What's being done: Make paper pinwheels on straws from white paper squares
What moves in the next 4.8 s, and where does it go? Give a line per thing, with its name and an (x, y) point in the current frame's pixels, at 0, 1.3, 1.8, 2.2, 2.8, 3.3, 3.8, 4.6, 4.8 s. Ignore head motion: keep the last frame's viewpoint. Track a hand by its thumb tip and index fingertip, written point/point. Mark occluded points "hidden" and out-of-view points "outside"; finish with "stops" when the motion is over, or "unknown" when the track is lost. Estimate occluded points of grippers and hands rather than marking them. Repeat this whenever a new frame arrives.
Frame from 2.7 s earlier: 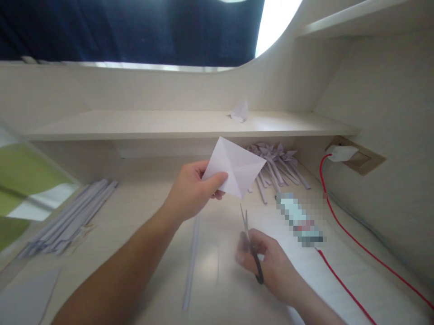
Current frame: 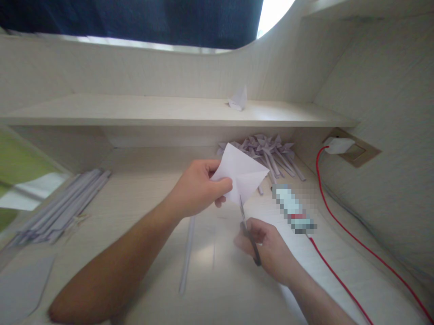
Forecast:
white paper square: (238, 174) (244, 172) (245, 174) (245, 175) (243, 172) (244, 173) (243, 173) (242, 174) (246, 178)
left hand: (227, 185)/(231, 187) (234, 190)/(226, 203) (237, 192)/(229, 204) (236, 193)/(230, 204) (237, 192)/(232, 205) (238, 192)/(231, 205) (237, 191)/(231, 204) (235, 190)/(228, 202) (237, 194)/(230, 206)
right hand: (231, 239)/(244, 243) (232, 244)/(246, 244) (232, 242)/(245, 243) (233, 242)/(247, 244) (234, 241)/(247, 244) (232, 241)/(248, 244) stops

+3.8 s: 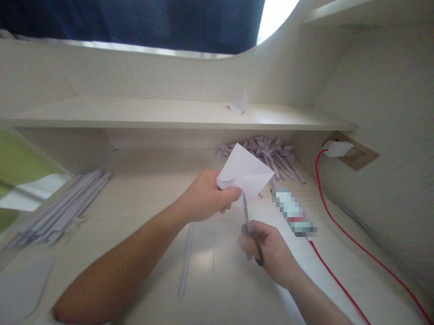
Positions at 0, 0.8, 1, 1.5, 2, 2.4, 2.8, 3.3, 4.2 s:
white paper square: (243, 175) (242, 177) (246, 181) (246, 180) (249, 183) (248, 183) (249, 184) (231, 177) (254, 195)
black-handled scissors: (250, 228) (249, 227) (250, 226) (251, 226) (253, 224) (253, 224) (251, 226) (269, 212) (274, 215)
left hand: (237, 193)/(231, 206) (235, 192)/(228, 204) (237, 196)/(230, 208) (240, 197)/(232, 209) (241, 200)/(235, 210) (242, 201)/(235, 210) (242, 200)/(233, 208) (217, 190)/(224, 188) (251, 197)/(247, 206)
right hand: (236, 240)/(251, 247) (236, 236)/(253, 247) (236, 237)/(251, 245) (237, 234)/(253, 245) (238, 231)/(253, 242) (239, 231)/(254, 243) (237, 234)/(251, 244) (250, 217)/(253, 215) (252, 216)/(257, 226)

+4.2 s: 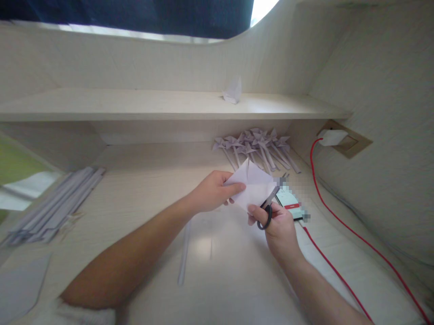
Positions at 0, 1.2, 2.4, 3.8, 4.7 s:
white paper square: (250, 185) (236, 167) (240, 171) (243, 179) (236, 198)
black-handled scissors: (270, 203) (245, 220) (247, 215) (248, 214) (268, 205)
left hand: (247, 187)/(243, 196) (233, 170)/(226, 180) (231, 176)/(225, 186) (232, 187)/(234, 188) (228, 194)/(231, 191)
right hand: (249, 205)/(253, 215) (230, 230)/(243, 237) (233, 224)/(247, 236) (234, 222)/(250, 235) (247, 207)/(250, 210)

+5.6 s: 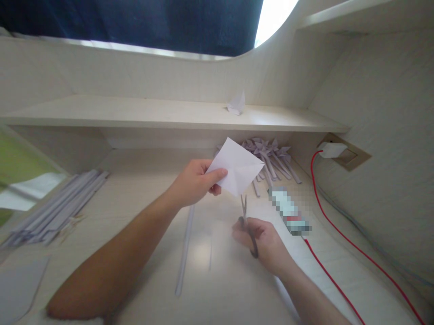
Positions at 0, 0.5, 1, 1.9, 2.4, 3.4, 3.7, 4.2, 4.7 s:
white paper square: (235, 167) (240, 173) (240, 173) (240, 172) (240, 177) (242, 180) stops
left hand: (227, 171)/(223, 184) (233, 178)/(229, 190) (233, 178)/(228, 191) (232, 178)/(228, 190) (233, 179)/(227, 193) (235, 185)/(231, 194) stops
right hand: (232, 233)/(235, 234) (231, 235)/(240, 242) (232, 233)/(243, 243) (233, 232)/(249, 243) stops

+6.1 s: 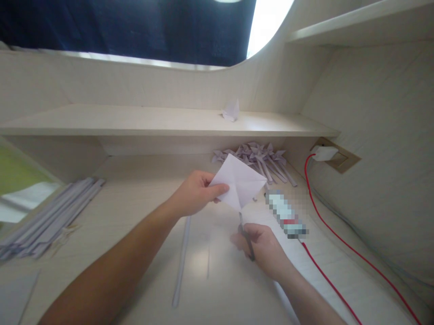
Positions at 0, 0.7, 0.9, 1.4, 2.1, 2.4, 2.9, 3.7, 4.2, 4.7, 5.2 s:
white paper square: (237, 181) (247, 209) (242, 205) (240, 209) (246, 205) (242, 205) (228, 189) (232, 195) (235, 201) (236, 202) (237, 205)
black-handled scissors: (243, 231) (273, 211) (266, 209) (265, 210) (275, 204) (270, 205) (254, 233) (243, 245) stops
left hand: (228, 190)/(223, 199) (238, 214)/(238, 218) (213, 215)/(213, 218) (226, 213)/(230, 214) (248, 211)/(249, 201) (244, 216)/(245, 211) (228, 195)/(230, 191) (232, 200)/(233, 196) (235, 205)/(236, 200) (237, 207)/(238, 203) (238, 208)/(240, 205)
right hand: (229, 237)/(246, 249) (251, 215)/(255, 222) (249, 217)/(253, 225) (248, 217)/(253, 224) (255, 210)/(260, 214) (252, 212)/(258, 217) (253, 244)/(263, 251) (252, 226)/(248, 214) (243, 230)/(238, 227) (243, 227)/(245, 226) (245, 228)/(247, 229)

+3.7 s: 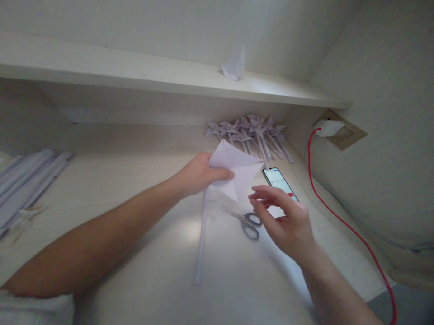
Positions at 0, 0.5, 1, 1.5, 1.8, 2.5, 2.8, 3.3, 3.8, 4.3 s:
white paper square: (234, 171) (239, 177) (240, 178) (240, 182) (240, 182) (241, 184) (237, 174) (231, 167) (226, 161) (222, 157)
black-handled scissors: (243, 220) (243, 220) (243, 220) (243, 220) (243, 220) (243, 220) (246, 219) (248, 218) (263, 200) (253, 211)
left hand: (235, 176)/(234, 172) (239, 181)/(239, 176) (241, 183)/(241, 180) (242, 185)/(243, 182) (241, 184)/(241, 183) (240, 184)/(239, 186) (239, 178)/(237, 176) (236, 172)/(235, 168) (234, 167)/(233, 155) (230, 162)/(226, 151)
right hand: (255, 203)/(251, 191) (248, 208)/(243, 205) (247, 204)/(249, 204) (248, 206)/(251, 206) (248, 205)/(251, 204) (246, 198)/(256, 201) (254, 225)/(255, 221) (260, 228)/(263, 233) (254, 212)/(260, 207) (244, 223)/(253, 219)

